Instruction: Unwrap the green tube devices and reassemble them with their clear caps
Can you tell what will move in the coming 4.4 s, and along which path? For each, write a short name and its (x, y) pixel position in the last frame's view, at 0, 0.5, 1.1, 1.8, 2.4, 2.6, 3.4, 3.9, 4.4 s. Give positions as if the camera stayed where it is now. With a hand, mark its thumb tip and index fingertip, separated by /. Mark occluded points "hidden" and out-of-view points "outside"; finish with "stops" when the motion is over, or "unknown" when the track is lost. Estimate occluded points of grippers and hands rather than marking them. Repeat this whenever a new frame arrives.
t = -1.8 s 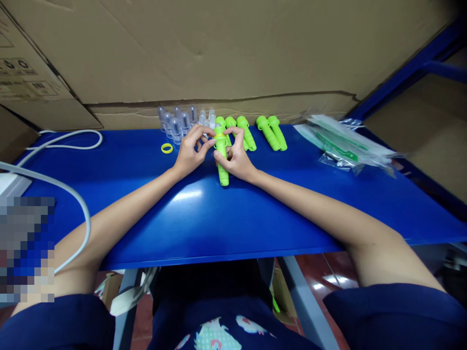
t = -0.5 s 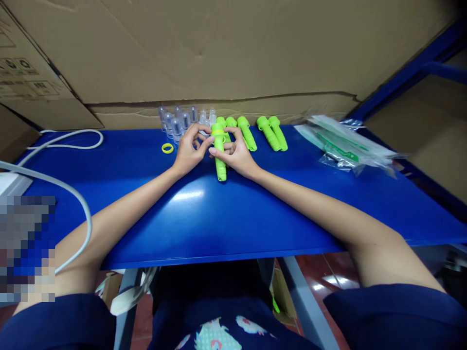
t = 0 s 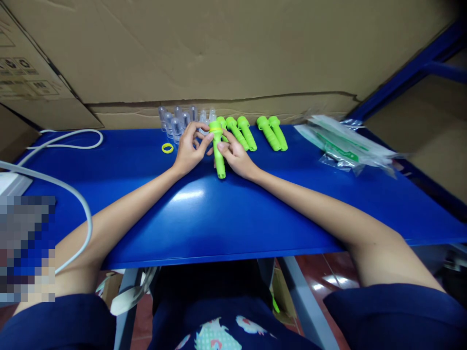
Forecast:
green tube device: (218, 151) (220, 151) (221, 152) (224, 151) (229, 148) (227, 150) (264, 115) (260, 129) (256, 133)
yellow ring: (215, 131) (216, 132) (217, 133) (218, 133) (230, 129) (224, 133) (266, 98) hidden hidden
left hand: (213, 137)/(209, 129) (213, 138)/(209, 133) (214, 138)/(214, 132) (216, 140)/(211, 135) (218, 140)/(212, 136) (217, 140)/(213, 135) (213, 136)/(213, 135) (213, 136)/(213, 136) (209, 126)/(205, 131)
right hand: (216, 143)/(209, 130) (219, 143)/(209, 132) (217, 144)/(210, 130) (215, 145)/(216, 140) (214, 146)/(222, 137) (214, 144)/(216, 142) (256, 106)/(256, 107) (253, 132)/(260, 116) (264, 123)/(266, 121)

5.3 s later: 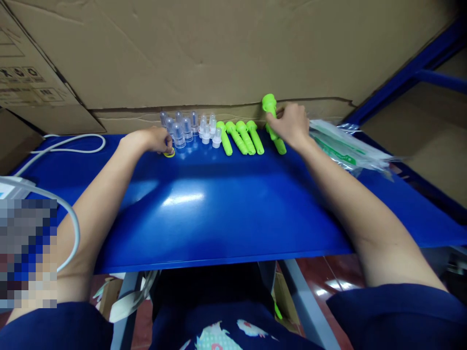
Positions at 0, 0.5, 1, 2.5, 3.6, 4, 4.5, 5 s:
green tube device: (271, 117) (235, 127) (216, 159) (226, 164) (224, 165) (226, 167) (224, 167) (223, 171)
yellow ring: (169, 152) (194, 141) (199, 135) (222, 139) (221, 142) (221, 144) (221, 143) (218, 149)
left hand: (171, 155)/(167, 154) (187, 144)/(184, 149) (200, 137)/(196, 139) (222, 145)/(221, 140) (222, 145)/(220, 141) (221, 146)/(220, 145) (219, 144)/(219, 138) (215, 140)/(216, 149)
right hand: (268, 116)/(272, 121) (228, 127)/(235, 126) (211, 161)/(217, 157) (212, 156)/(218, 135) (210, 155)/(226, 145) (211, 153)/(227, 147) (212, 152)/(222, 143) (209, 157)/(222, 152)

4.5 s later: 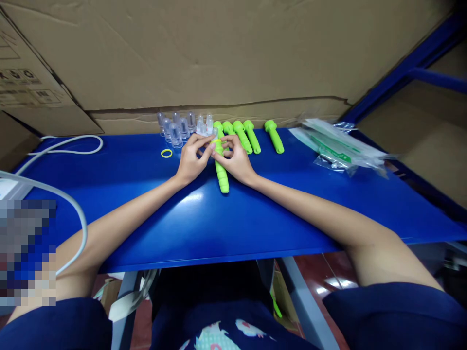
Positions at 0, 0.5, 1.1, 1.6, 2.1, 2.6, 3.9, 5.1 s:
left hand: (216, 144)/(216, 138) (211, 140)/(213, 149) (216, 144)/(218, 136) (219, 150)/(219, 131) (215, 145)/(213, 133) (215, 146)/(212, 141) stops
right hand: (209, 152)/(219, 143) (206, 157)/(219, 152) (212, 146)/(223, 143) (218, 142)/(218, 133) (214, 145)/(209, 132) (215, 147)/(215, 141) (215, 148)/(222, 141) (214, 148)/(221, 141)

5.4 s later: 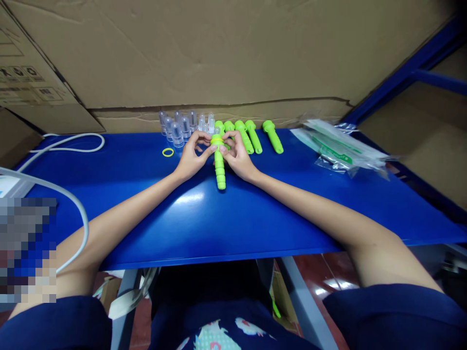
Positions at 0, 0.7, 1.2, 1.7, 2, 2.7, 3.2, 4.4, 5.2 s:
right hand: (216, 147)/(223, 141) (211, 154)/(224, 143) (213, 151)/(224, 142) (210, 156)/(225, 143) (210, 155)/(225, 143) (210, 155)/(225, 143) (211, 154)/(219, 144) (207, 155)/(208, 141) (207, 161)/(208, 142)

